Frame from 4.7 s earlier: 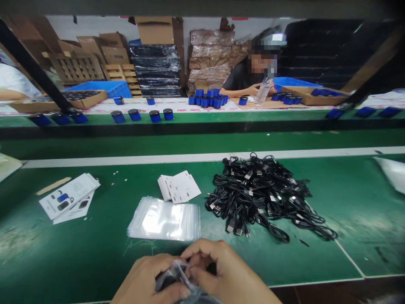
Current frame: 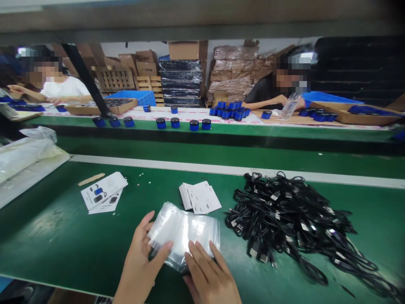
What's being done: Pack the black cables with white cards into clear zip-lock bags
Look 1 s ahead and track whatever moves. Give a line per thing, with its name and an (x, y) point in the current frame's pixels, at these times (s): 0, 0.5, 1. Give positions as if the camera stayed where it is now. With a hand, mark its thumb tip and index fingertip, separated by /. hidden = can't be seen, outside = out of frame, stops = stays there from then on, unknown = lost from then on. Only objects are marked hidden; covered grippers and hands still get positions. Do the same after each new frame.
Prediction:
bunch of empty clear zip-lock bags: (180, 236) (164, 231) (191, 247)
left hand: (170, 233)/(152, 214) (155, 221)/(147, 209) (192, 235)/(211, 219)
right hand: (189, 269)/(184, 256) (197, 275)/(192, 258) (223, 265)/(216, 249)

